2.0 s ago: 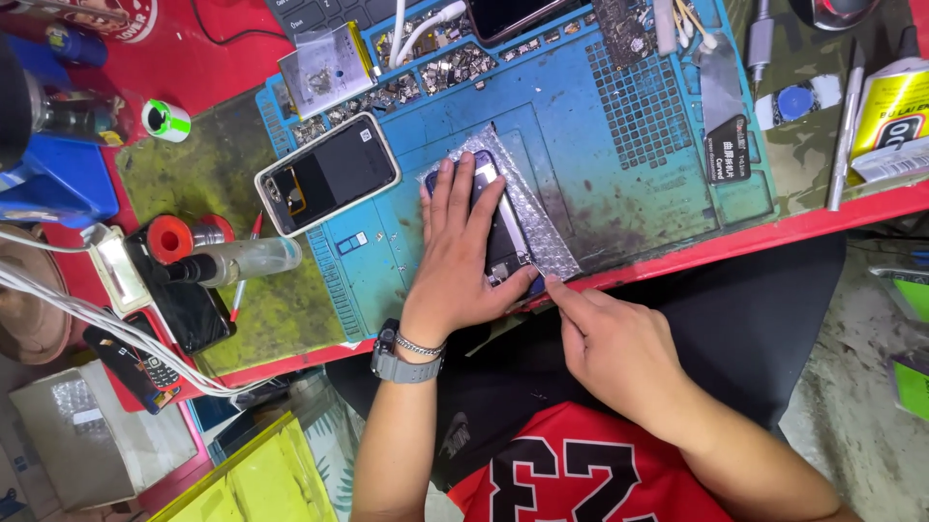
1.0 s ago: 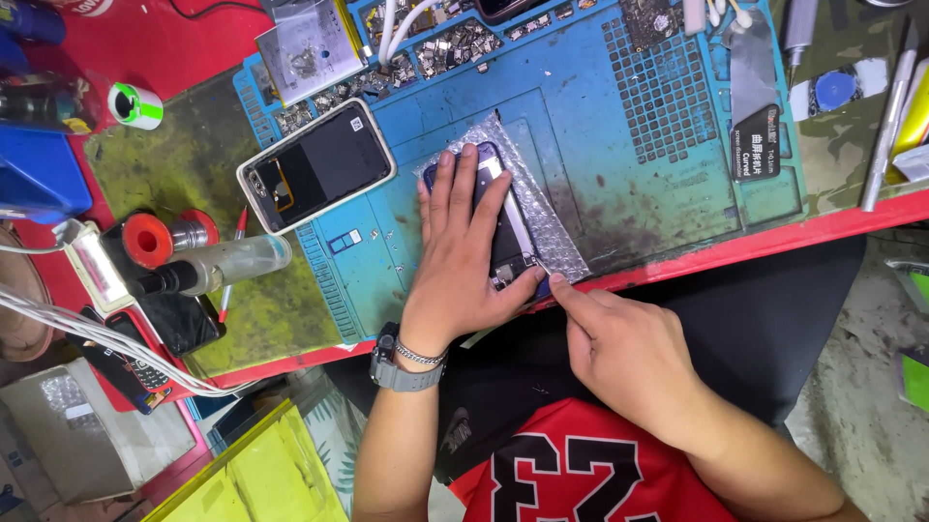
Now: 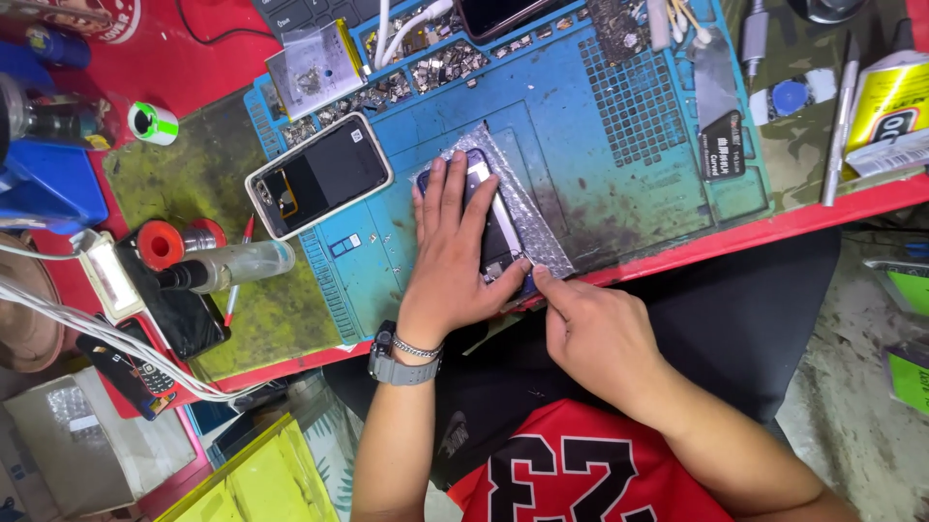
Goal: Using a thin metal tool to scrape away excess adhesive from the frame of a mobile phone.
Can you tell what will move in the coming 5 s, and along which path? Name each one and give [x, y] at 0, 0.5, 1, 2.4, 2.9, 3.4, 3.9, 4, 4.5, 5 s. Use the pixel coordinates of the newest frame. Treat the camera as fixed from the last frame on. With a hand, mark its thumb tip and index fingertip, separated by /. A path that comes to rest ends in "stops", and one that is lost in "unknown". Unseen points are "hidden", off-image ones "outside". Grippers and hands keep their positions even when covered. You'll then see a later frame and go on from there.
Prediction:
thin metal scraping tool: [530, 264] [537, 267] [533, 260] [534, 260] [544, 270] [534, 264] hidden hidden hidden [531, 240]
right hand: [556, 302]/[535, 284] [555, 300]/[540, 275] [555, 296]/[536, 279] [552, 291]/[536, 283] [546, 274]/[526, 256] [556, 301]/[537, 278] [545, 299]/[532, 255] [548, 309]/[536, 264] [555, 299]/[538, 262] [557, 280]/[532, 254]

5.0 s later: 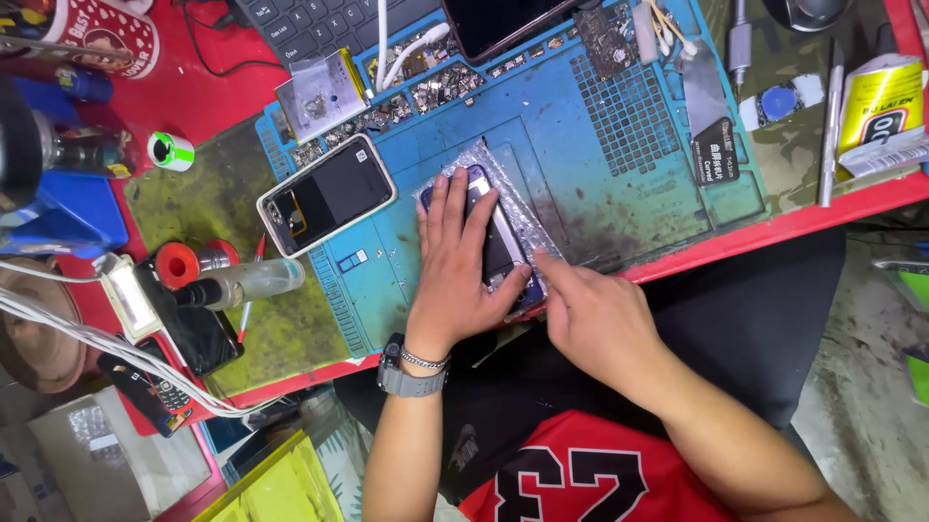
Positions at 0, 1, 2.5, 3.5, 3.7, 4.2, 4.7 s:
thin metal scraping tool: [531, 249] [527, 267] [543, 280] [525, 254] [543, 273] [552, 283] [551, 279]
right hand: [558, 288]/[533, 263] [551, 302]/[530, 285] [548, 285]/[527, 277] [544, 282]/[525, 278] [542, 273]/[523, 264] [551, 286]/[531, 275] [547, 275]/[528, 262]

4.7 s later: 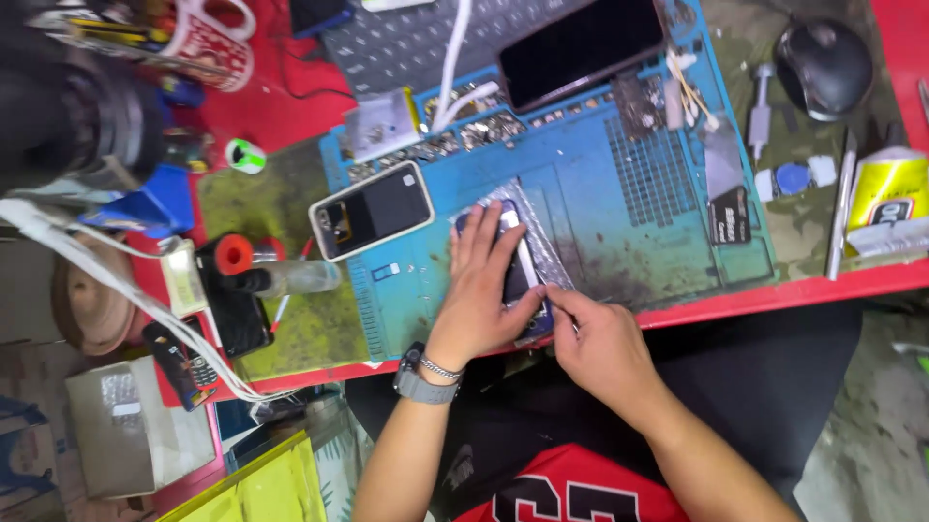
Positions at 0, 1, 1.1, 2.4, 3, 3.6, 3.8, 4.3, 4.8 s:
thin metal scraping tool: [560, 313] [572, 311] [571, 316] [570, 321] [543, 289] [550, 304] [560, 310] [540, 290] [546, 300]
right hand: [557, 309]/[541, 295] [572, 326]/[567, 302] [569, 327]/[559, 303] [562, 318]/[546, 307] [555, 317]/[539, 305] [559, 319]/[544, 306] [560, 314]/[543, 305] [551, 304]/[534, 289] [557, 318]/[541, 301]

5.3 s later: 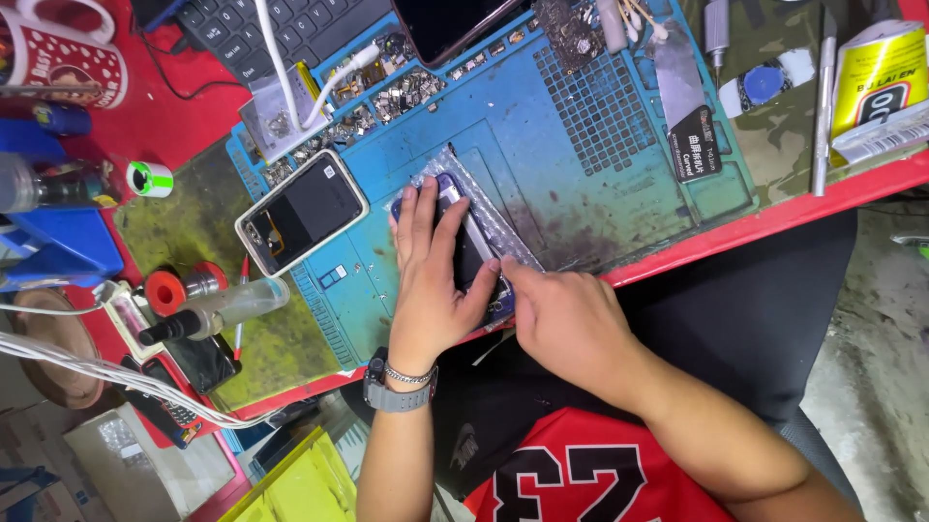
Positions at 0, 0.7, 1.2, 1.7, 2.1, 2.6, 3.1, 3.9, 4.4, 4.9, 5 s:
thin metal scraping tool: [501, 265] [496, 254] [493, 245] [524, 287] [503, 266] [533, 290] [503, 264] [504, 278] [496, 259] stops
right hand: [523, 293]/[502, 277] [527, 300]/[516, 297] [512, 270]/[497, 263] [522, 294]/[504, 277] [520, 288]/[499, 276] [521, 288]/[502, 270] [523, 292]/[503, 280] stops

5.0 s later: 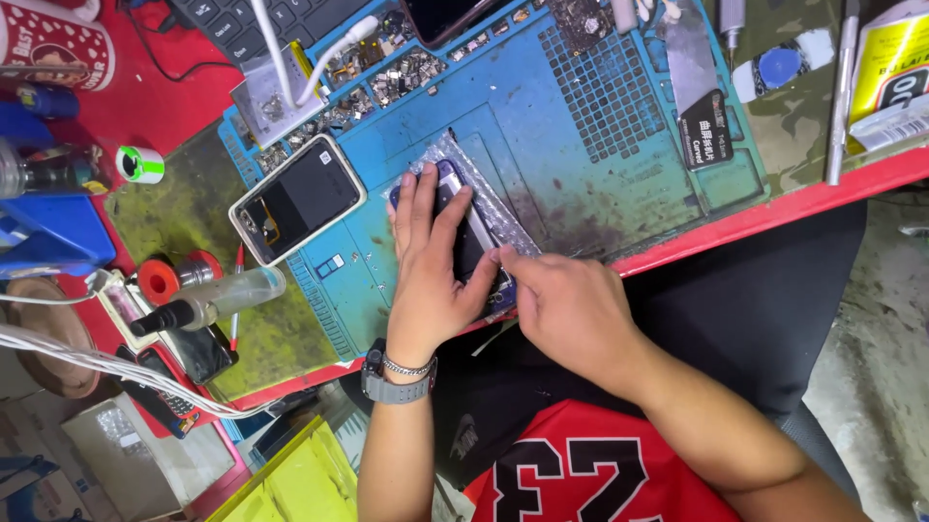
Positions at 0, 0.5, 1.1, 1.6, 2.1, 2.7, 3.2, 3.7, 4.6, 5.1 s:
thin metal scraping tool: [498, 248] [525, 281] [512, 259] [501, 240] [501, 246] [513, 258] [524, 268] [533, 360] [580, 279] [565, 306]
left hand: [498, 252]/[472, 191] [498, 254]/[472, 192] [496, 250]/[470, 190] [497, 255]/[470, 193] [498, 254]/[471, 191] [498, 251]/[470, 191] [480, 259]/[462, 217] [486, 390]/[483, 388] [496, 379]/[479, 381] [491, 349]/[495, 348]
right hand: [523, 279]/[501, 270] [519, 282]/[501, 265] [515, 274]/[493, 256] [511, 260]/[495, 235] [520, 274]/[500, 258] [516, 261]/[491, 253] [529, 293]/[515, 266] [553, 375]/[522, 357] [603, 306]/[584, 275] [573, 320]/[548, 293]

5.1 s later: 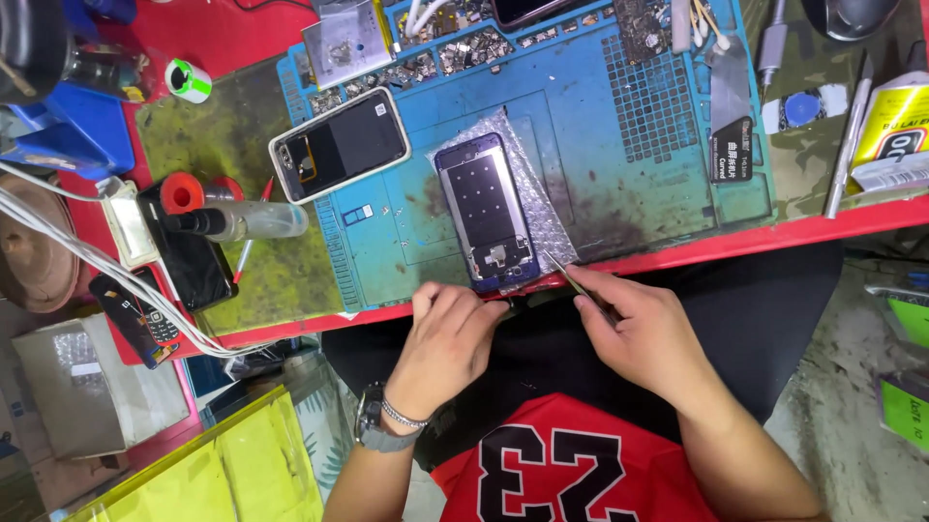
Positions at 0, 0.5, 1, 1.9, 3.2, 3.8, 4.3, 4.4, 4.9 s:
thin metal scraping tool: [578, 286] [552, 257] [530, 225] [529, 216] [528, 235] stops
left hand: [501, 315]/[504, 315] [518, 216]/[485, 150] [515, 215]/[482, 139] stops
right hand: [582, 300]/[564, 271] [552, 265]/[538, 247] [546, 253]/[528, 242] [552, 245]/[527, 242] [548, 277]/[530, 251] [542, 275]/[530, 248] stops

